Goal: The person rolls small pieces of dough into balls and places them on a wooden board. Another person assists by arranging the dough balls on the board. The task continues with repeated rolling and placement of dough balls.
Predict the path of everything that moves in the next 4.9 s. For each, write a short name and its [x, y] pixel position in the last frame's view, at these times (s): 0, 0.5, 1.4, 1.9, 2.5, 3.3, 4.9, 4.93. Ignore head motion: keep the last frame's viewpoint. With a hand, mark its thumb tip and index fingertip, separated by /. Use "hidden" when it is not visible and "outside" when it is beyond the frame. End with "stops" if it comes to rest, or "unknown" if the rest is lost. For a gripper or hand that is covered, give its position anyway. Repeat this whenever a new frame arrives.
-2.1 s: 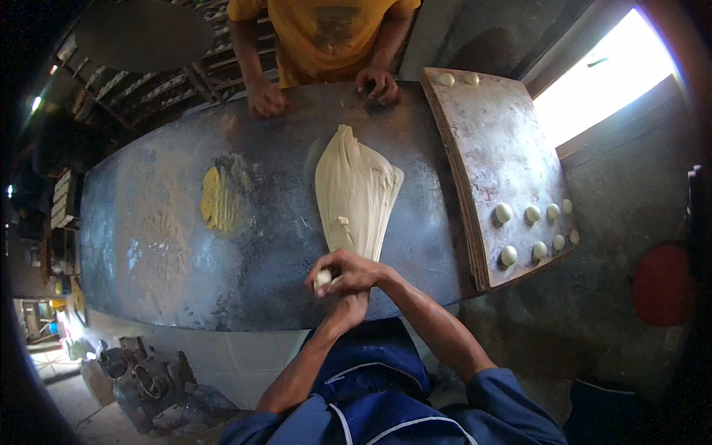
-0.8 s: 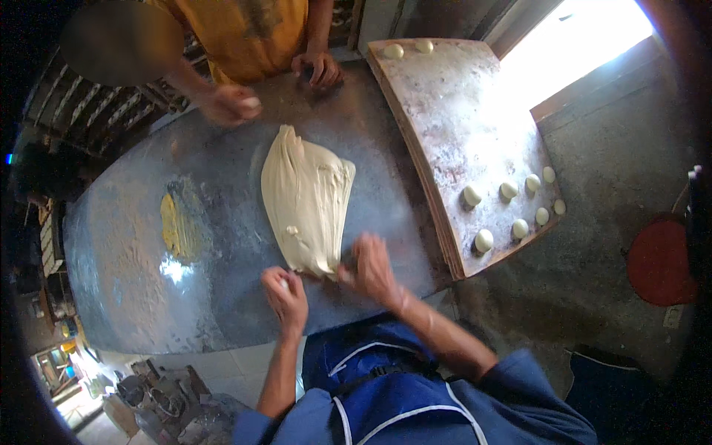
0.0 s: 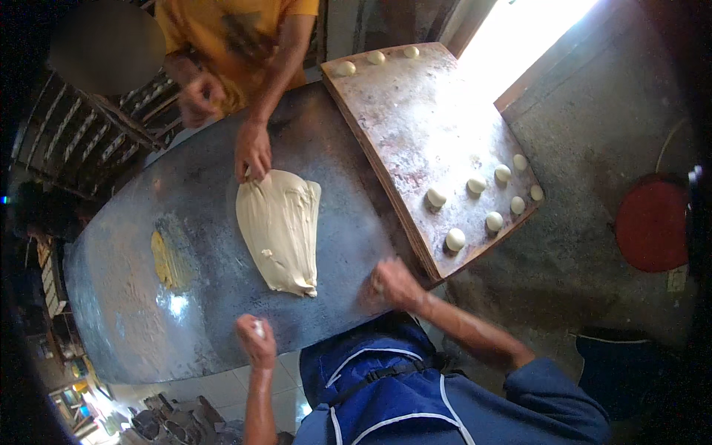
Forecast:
small dough ball: [259, 328] [277, 307] [392, 127] stops
small dough ball: [376, 284] [390, 244] [417, 156] stops
small dough ball: hidden hidden hidden hidden hidden [283, 313] [291, 356] [283, 348]
small dough ball: hidden hidden hidden hidden [272, 319] hidden [371, 283] [378, 280]
left hand: [264, 318]/[256, 321] [282, 316]/[286, 302] [278, 303]/[247, 288] [300, 327]/[290, 314] [301, 291]/[307, 292] [292, 310]/[273, 305] [315, 351]/[303, 334] [301, 344]/[287, 329]
right hand: [364, 282]/[373, 270] [381, 301]/[377, 289] [386, 285]/[404, 229] [293, 273]/[284, 289] [255, 313]/[261, 317] [340, 310]/[348, 296] [364, 285]/[369, 275] [368, 289]/[372, 278]

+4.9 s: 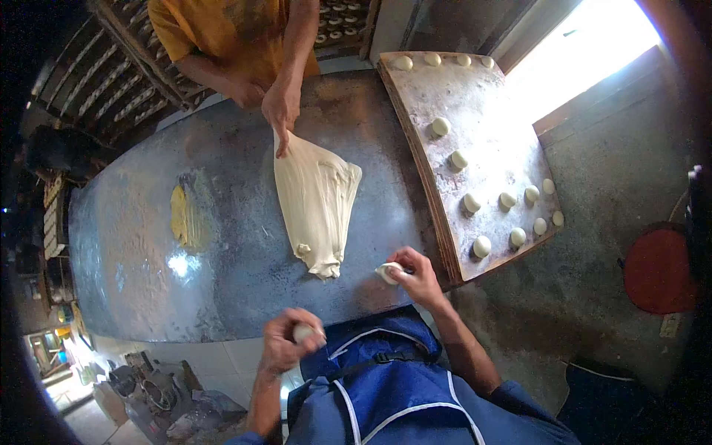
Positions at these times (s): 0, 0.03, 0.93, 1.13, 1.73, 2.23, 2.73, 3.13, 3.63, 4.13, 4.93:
small dough ball: [303, 333] [294, 323] [266, 271] [253, 287] [417, 187] [477, 128] stops
small dough ball: [390, 271] [397, 270] [394, 260] [393, 258] [430, 250] [492, 160] stops
small dough ball: hidden hidden hidden hidden hidden hidden hidden hidden hidden [347, 355] [290, 302]
small dough ball: hidden hidden hidden hidden hidden hidden hidden [328, 310] [338, 400] hidden hidden
left hand: [330, 331]/[321, 312] [314, 322]/[304, 304] [263, 264]/[257, 267] [265, 278]/[257, 280] [403, 204]/[424, 180] [432, 186]/[420, 143] [312, 280]/[322, 284] [323, 282]/[352, 289] [339, 245]/[348, 257] [358, 344]/[352, 343] [291, 268]/[278, 266]
right hand: [385, 273]/[391, 263] [388, 277]/[393, 267] [360, 250]/[370, 244] [383, 263]/[392, 259] [426, 254]/[433, 236] [449, 203]/[487, 171] [328, 282]/[322, 254] [340, 271]/[331, 287] [340, 374]/[347, 368] [291, 291]/[294, 288] [361, 266]/[372, 245]

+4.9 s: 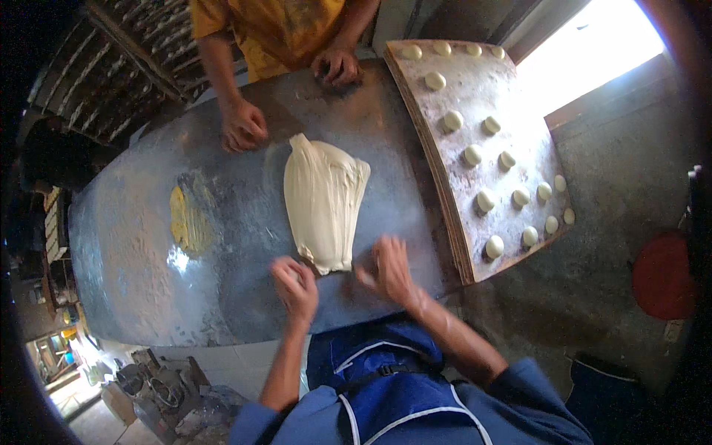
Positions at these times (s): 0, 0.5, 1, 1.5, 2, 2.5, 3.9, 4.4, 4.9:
large dough mass: [325, 202] [325, 202] [325, 202] [325, 202] [325, 202] [325, 202] [311, 196] [316, 194] [328, 192]
small dough ball: [306, 308] [278, 283] [290, 298] [266, 298] [273, 303] [526, 119] [524, 125] stops
small dough ball: hidden [410, 261] [411, 267] [411, 274] [410, 297] [574, 147] [538, 156] stops
small dough ball: hidden hidden hidden hidden hidden hidden [351, 268] [385, 366] hidden
left hand: [300, 269]/[287, 267] [288, 275]/[279, 276] [286, 280]/[278, 283] [275, 304]/[261, 286] [282, 304]/[285, 294] [522, 128]/[538, 99] [339, 265]/[361, 271] [352, 235]/[362, 241] [313, 335]/[311, 330]
right hand: [373, 267]/[385, 245] [389, 274]/[399, 253] [375, 271]/[389, 258] [405, 283]/[415, 264] [420, 300]/[415, 286] [568, 154]/[597, 145] [346, 248]/[342, 265] [358, 353]/[358, 346] [337, 303]/[335, 292]

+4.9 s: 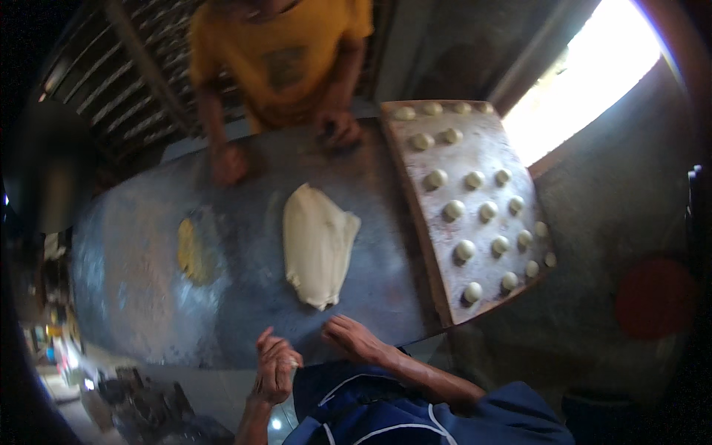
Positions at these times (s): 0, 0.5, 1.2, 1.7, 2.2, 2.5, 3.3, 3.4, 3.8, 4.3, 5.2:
small dough ball: [291, 362] [289, 334] [273, 336] [302, 342] [270, 335] [281, 332] [268, 323] [266, 327] [279, 307] [270, 336] [352, 282]
small dough ball: hidden hidden [392, 321] [350, 326] [390, 321] [387, 318] [343, 280] [332, 305] [362, 312] [395, 319] [409, 327]
left hand: [302, 366]/[300, 362] [291, 326]/[280, 323] [285, 329]/[277, 329] [305, 341]/[299, 327] [277, 327]/[269, 320] [287, 321]/[278, 322] [273, 327]/[268, 315] [274, 331]/[265, 318] [288, 303]/[278, 305] [279, 325]/[270, 323] [351, 307]/[362, 296]
right hand: [326, 342]/[324, 332] [358, 332]/[366, 317] [381, 319]/[390, 304] [350, 324]/[349, 321] [378, 324]/[382, 310] [374, 317]/[387, 303] [341, 293]/[345, 284] [334, 315]/[335, 304] [356, 310]/[369, 297] [376, 319]/[387, 305] [413, 331]/[414, 318]

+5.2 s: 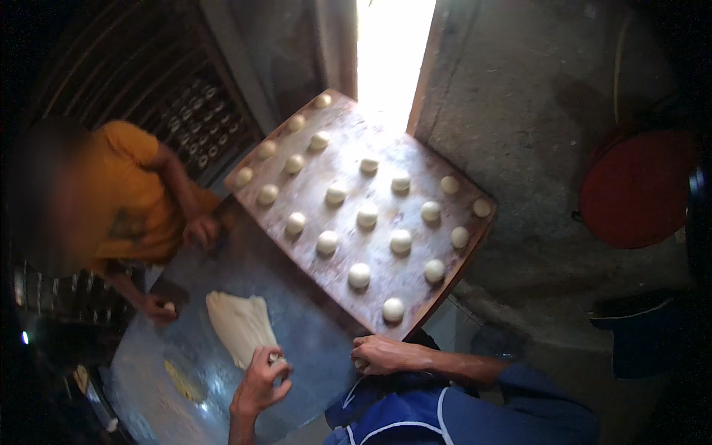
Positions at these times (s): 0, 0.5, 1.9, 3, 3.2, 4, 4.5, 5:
large dough mass: [241, 325] [241, 325] [250, 320] [257, 334] stops
small dough ball: [275, 359] [398, 143] hidden hidden hidden hidden hidden hidden
small dough ball: [359, 363] [431, 155] hidden hidden hidden hidden hidden hidden
small dough ball: hidden hidden hidden hidden [283, 405] [276, 401] [245, 397] [276, 418]
small dough ball: hidden hidden hidden hidden [338, 412] [329, 364] [324, 334] [342, 364]
left hand: [288, 378]/[288, 368] [400, 155]/[387, 117] [277, 348]/[289, 350] [290, 401]/[283, 385] [287, 403]/[275, 391] [277, 391]/[266, 397] [250, 389]/[243, 395] [264, 407]/[259, 411]
right hand: [366, 364]/[359, 353] [419, 176]/[450, 131] [303, 380]/[309, 376] [302, 391]/[291, 381] [333, 412]/[320, 405] [318, 374]/[320, 356] [320, 353]/[317, 333] [336, 363]/[332, 354]

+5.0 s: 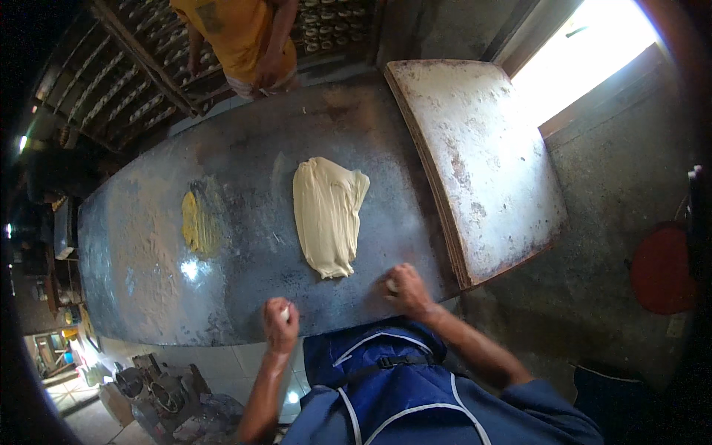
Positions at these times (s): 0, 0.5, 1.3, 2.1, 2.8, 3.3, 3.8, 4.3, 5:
large dough mass: [328, 215] [328, 215] [328, 215] [320, 205] [332, 217] [315, 233] stops
small dough ball: [285, 314] [269, 319] [479, 210] stops
small dough ball: [392, 286] [425, 277] [489, 258] stops
small dough ball: hidden hidden hidden hidden hidden hidden hidden [268, 282] [259, 298]
small dough ball: hidden hidden hidden hidden [290, 282] [338, 276] [379, 269] [413, 263] hidden
left hand: [277, 295]/[270, 298] [272, 320]/[277, 310] [356, 311]/[335, 289] [325, 280]/[337, 284] [342, 295]/[342, 292] [293, 278]/[280, 270] [311, 275]/[304, 276] [286, 275]/[276, 275] [272, 287]/[261, 288]
right hand: [385, 282]/[392, 271] [400, 288]/[400, 276] [455, 317]/[497, 279] [335, 280]/[344, 283] [279, 286]/[277, 277] [391, 268]/[399, 247] [379, 273]/[392, 259] [393, 270]/[406, 253] [394, 266]/[399, 256]

